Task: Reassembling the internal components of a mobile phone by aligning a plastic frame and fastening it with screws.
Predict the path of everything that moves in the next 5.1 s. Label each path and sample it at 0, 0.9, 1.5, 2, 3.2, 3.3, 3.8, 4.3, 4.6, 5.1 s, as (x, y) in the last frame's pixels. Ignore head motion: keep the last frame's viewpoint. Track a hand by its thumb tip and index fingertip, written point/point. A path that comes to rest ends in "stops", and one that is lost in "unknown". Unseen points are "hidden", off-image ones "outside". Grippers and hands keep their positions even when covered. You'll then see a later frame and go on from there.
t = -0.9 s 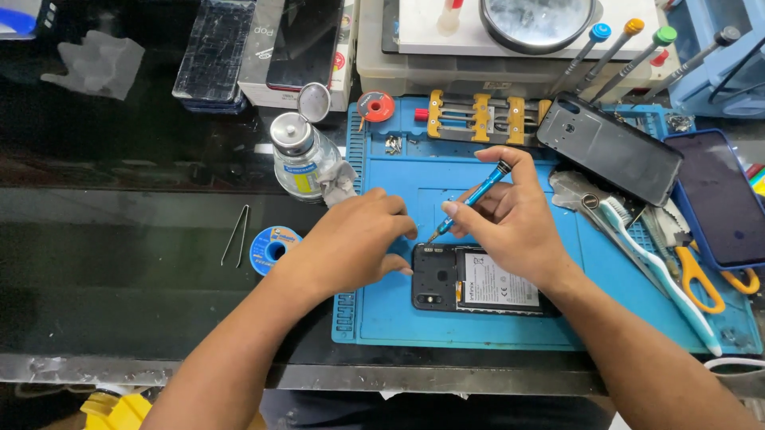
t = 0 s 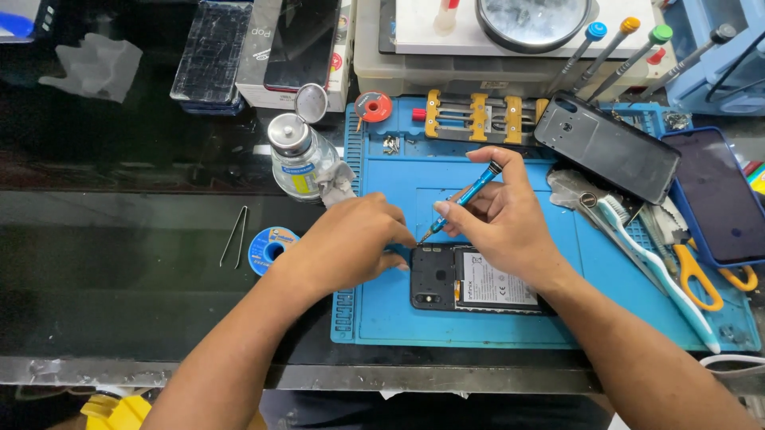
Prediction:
blue precision screwdriver: (463, 201) (461, 205) (461, 205) (459, 208) (428, 220) (429, 218) (427, 224) stops
left hand: (398, 269)/(405, 249) (393, 266)/(403, 258) (391, 265)/(399, 260) (391, 264)/(399, 258) (388, 260)/(397, 257) stops
right hand: (444, 212)/(468, 160) (445, 215)/(471, 157) (445, 214)/(471, 156) (445, 222)/(471, 165) (417, 236)/(409, 187) (418, 235)/(411, 189) (409, 241)/(400, 197) (409, 241)/(397, 197) (411, 241)/(397, 197) (414, 239)/(402, 193)

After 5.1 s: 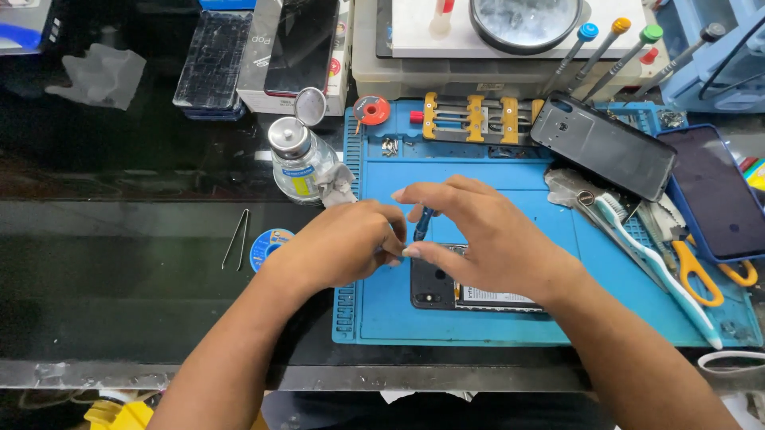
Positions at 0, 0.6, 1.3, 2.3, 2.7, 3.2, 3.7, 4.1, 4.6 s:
blue precision screwdriver: (423, 222) (515, 144) (513, 151) (494, 159) (488, 172) (484, 174) (484, 173) (499, 172) (475, 207)
left hand: (386, 259)/(400, 260) (409, 243)/(411, 238) (412, 225)/(404, 223) (419, 214)/(417, 198) (438, 225)/(434, 216) (439, 225)/(426, 224) (439, 224)/(420, 224) (421, 222)/(422, 198) (416, 204)/(412, 194)
right hand: (413, 238)/(400, 192) (489, 158)/(530, 97) (490, 164)/(523, 100) (474, 171)/(508, 108) (467, 178)/(499, 119) (465, 181)/(499, 120) (464, 183)/(501, 121) (472, 185)/(510, 118) (452, 233)/(458, 168)

